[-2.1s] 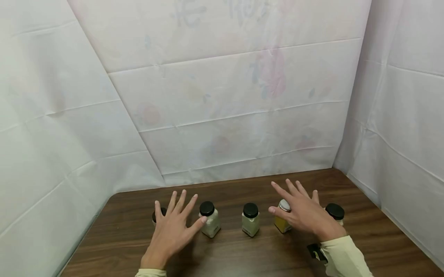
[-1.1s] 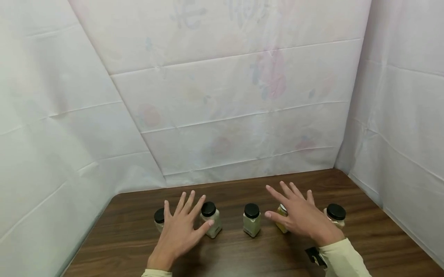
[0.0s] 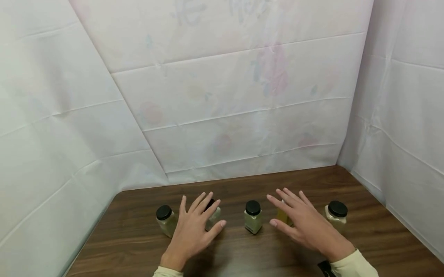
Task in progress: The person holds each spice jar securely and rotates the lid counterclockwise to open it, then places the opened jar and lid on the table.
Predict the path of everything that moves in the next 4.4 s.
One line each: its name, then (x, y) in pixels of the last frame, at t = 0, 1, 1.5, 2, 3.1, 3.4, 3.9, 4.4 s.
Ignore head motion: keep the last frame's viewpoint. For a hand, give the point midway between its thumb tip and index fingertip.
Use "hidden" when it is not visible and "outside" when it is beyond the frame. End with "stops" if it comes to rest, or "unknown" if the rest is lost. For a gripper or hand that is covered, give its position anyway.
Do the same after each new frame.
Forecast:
left hand: (217, 212) (227, 221) (236, 232) (246, 246) (247, 251) (247, 251) (247, 252) (257, 249)
right hand: (264, 210) (268, 215) (273, 223) (283, 230) (302, 234) (309, 238) (325, 241) (338, 237)

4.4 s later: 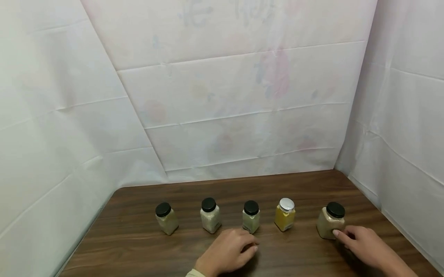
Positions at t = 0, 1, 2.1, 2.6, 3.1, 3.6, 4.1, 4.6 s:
left hand: (254, 248) (290, 241) (310, 231) (315, 224) (320, 220) (323, 216) (324, 209) (327, 205)
right hand: (334, 239) (329, 229) (329, 231) (328, 229) (327, 228) (327, 230) stops

